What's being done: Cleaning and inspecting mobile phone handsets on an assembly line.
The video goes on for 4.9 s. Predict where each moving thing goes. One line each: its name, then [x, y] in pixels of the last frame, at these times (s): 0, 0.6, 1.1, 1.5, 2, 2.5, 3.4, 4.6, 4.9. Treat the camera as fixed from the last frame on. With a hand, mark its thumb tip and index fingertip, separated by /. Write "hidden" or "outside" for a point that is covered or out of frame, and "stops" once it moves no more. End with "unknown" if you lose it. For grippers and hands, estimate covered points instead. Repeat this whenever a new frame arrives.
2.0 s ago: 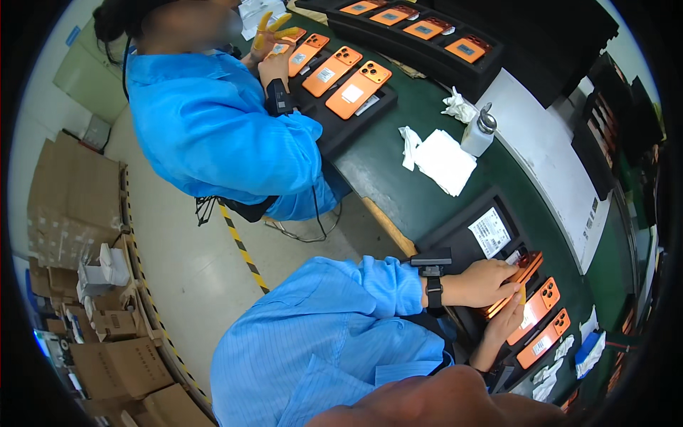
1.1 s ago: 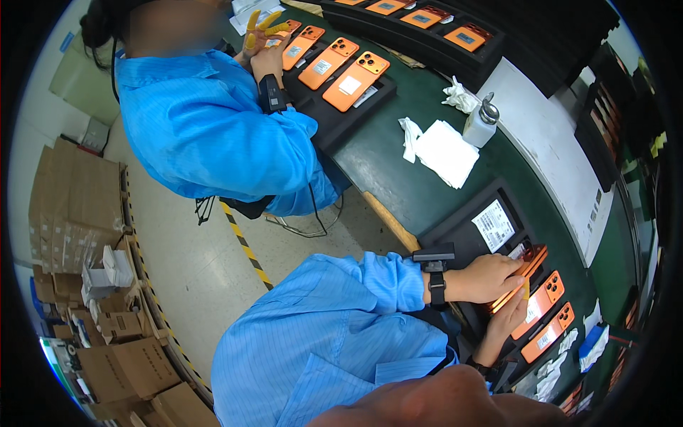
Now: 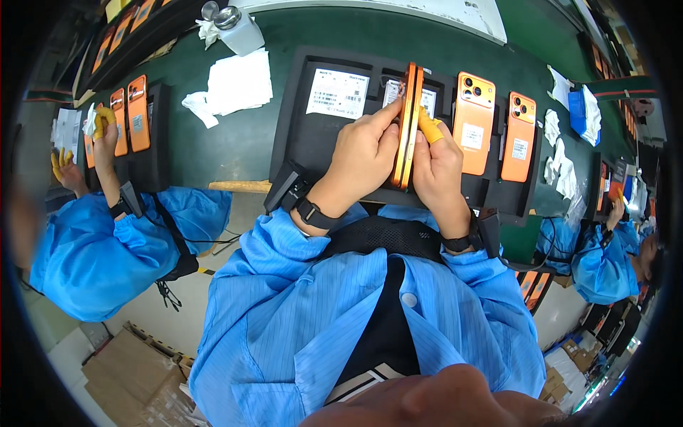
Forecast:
orange phone: [404, 124] [405, 124] [406, 118] [415, 118] [414, 116] [405, 114] [409, 124] [422, 106] [422, 121]
orange phone: [413, 127] [413, 127] [416, 122] [429, 122] [429, 119] [413, 115] [419, 127] [436, 108] [435, 124]
left hand: [393, 126]/[399, 98] [394, 125]/[400, 99] [392, 122]/[401, 97] [392, 140]/[398, 111] [389, 131]/[386, 95] [382, 134]/[380, 89] [388, 130]/[399, 100] [395, 139]/[392, 74] [397, 151]/[395, 85]
right hand: [418, 132]/[417, 109] [419, 129]/[418, 108] [419, 129]/[421, 104] [428, 145]/[430, 122] [427, 145]/[448, 106] [427, 152]/[436, 122] [418, 141]/[433, 102] [435, 148]/[462, 103] unknown

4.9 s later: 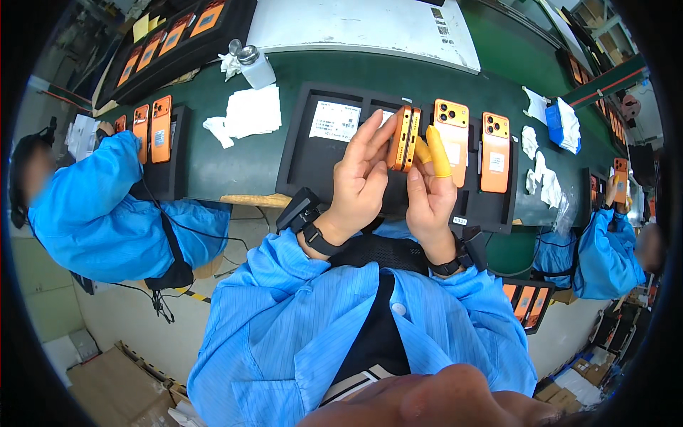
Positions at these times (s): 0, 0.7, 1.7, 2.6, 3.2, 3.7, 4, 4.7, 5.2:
orange phone: [400, 138] [400, 149] [346, 115] [331, 101] stops
orange phone: [411, 140] [410, 151] [441, 146] [393, 120] stops
left hand: [382, 165]/[377, 111] [387, 178]/[389, 112] [325, 115]/[327, 82] [398, 118]/[397, 127] [514, 176]/[504, 189] [523, 198]/[513, 208] [520, 200]/[512, 207] [514, 187]/[509, 198] [506, 185]/[500, 197]

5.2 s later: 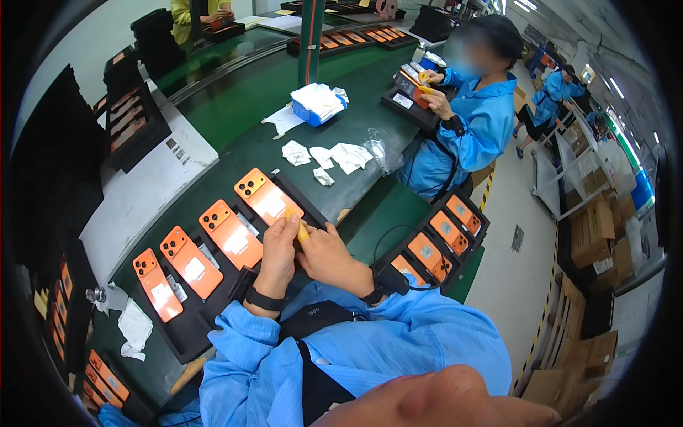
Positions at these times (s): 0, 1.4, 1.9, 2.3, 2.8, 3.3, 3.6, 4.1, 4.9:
left hand: [293, 212]/[301, 223] [267, 240]/[287, 248] [251, 245]/[270, 248] [280, 257]/[285, 259] [299, 280]/[293, 266] [292, 285]/[287, 270] [288, 285]/[282, 271] [286, 285]/[281, 271] [310, 271]/[292, 242]
right hand: [298, 252]/[298, 231] [294, 270]/[276, 256] [287, 271]/[266, 258] [335, 209]/[349, 178] [313, 219]/[308, 202] [292, 245]/[280, 242] [292, 250]/[286, 246] [291, 246]/[285, 241] [295, 236]/[286, 223]

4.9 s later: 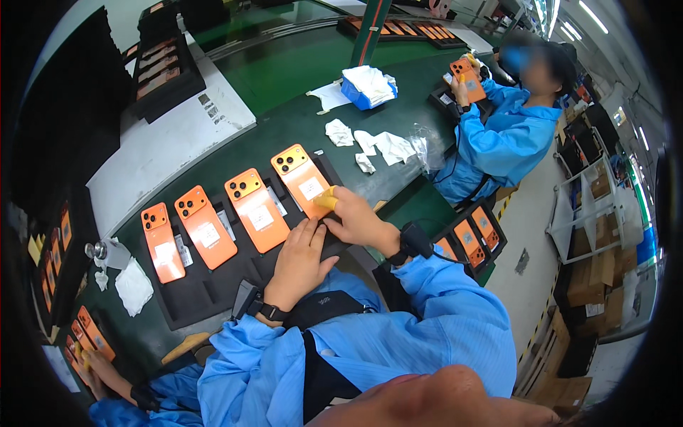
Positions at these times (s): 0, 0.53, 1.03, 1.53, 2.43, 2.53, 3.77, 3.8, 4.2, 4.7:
clear protective films: hidden hidden hidden [315, 192] [327, 146] [329, 112] [222, 239] [223, 239] [228, 246] [227, 246]
left hand: [334, 258]/[322, 225] [322, 254]/[314, 241] [326, 251]/[320, 243] [338, 257]/[326, 237] [336, 258]/[323, 217] [336, 258]/[323, 217] [220, 247]/[213, 229] [221, 247]/[215, 229] [220, 247]/[219, 233] [221, 246]/[221, 233]
right hand: [325, 220]/[319, 204] [319, 231]/[305, 220] [327, 221]/[316, 217] [330, 204]/[327, 199] [332, 137]/[331, 134] [336, 93]/[337, 90] [279, 256]/[267, 252] stops

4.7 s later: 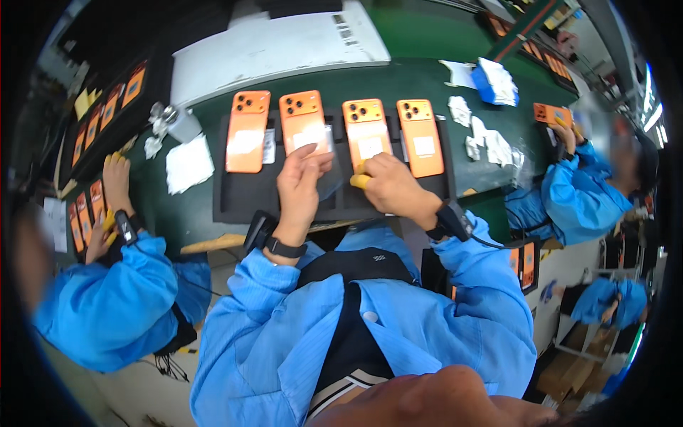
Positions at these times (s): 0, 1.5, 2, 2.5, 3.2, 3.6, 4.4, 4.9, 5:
clear protective films: [318, 160] hidden [312, 152] [246, 163] [236, 162] [259, 163] [292, 177] [282, 151] [286, 153]
left hand: [314, 158]/[316, 145] [366, 181]/[369, 169] [304, 151]/[320, 145] [236, 161]/[238, 147] [237, 171]/[237, 157] [254, 163]/[261, 156] [279, 157]/[291, 156] [259, 151]/[292, 151] [264, 154]/[292, 153]
right hand: [366, 189]/[358, 182] [454, 53]/[448, 49] [324, 195]/[315, 180] [339, 171]/[331, 147] [310, 180]/[302, 174] [325, 140]/[322, 139] [318, 126]/[313, 125] [296, 182]/[289, 174] [290, 197]/[285, 190]

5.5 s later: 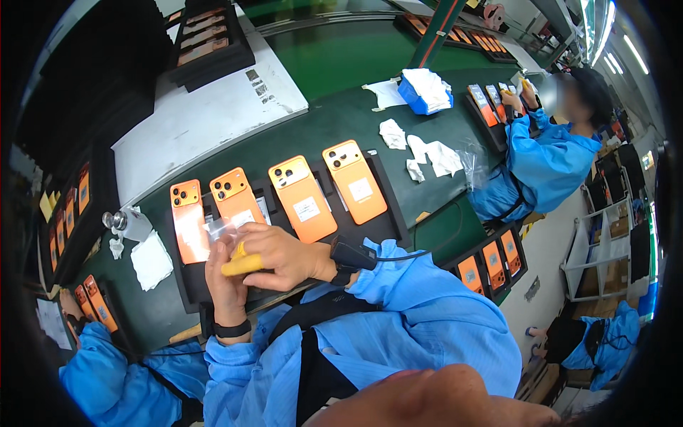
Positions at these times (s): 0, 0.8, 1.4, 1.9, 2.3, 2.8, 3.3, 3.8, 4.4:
clear protective films: [229, 237] [152, 311] [166, 318] [164, 304] [204, 293] [228, 278] [194, 262] [178, 320] [225, 300]
left hand: [217, 244]/[231, 234] [157, 313]/[162, 304] [165, 318]/[170, 309] [169, 312]/[176, 303] [196, 299]/[196, 292] [222, 271]/[219, 265] [185, 268]/[203, 262] [168, 317]/[180, 314] [223, 313]/[206, 285]
right hand: [250, 283]/[232, 270] [250, 242]/[235, 224] [223, 257]/[205, 234] [216, 259]/[216, 250] [213, 240]/[211, 236] [220, 197]/[217, 195] [229, 302]/[222, 294] [298, 265]/[293, 255] [319, 293]/[309, 265]

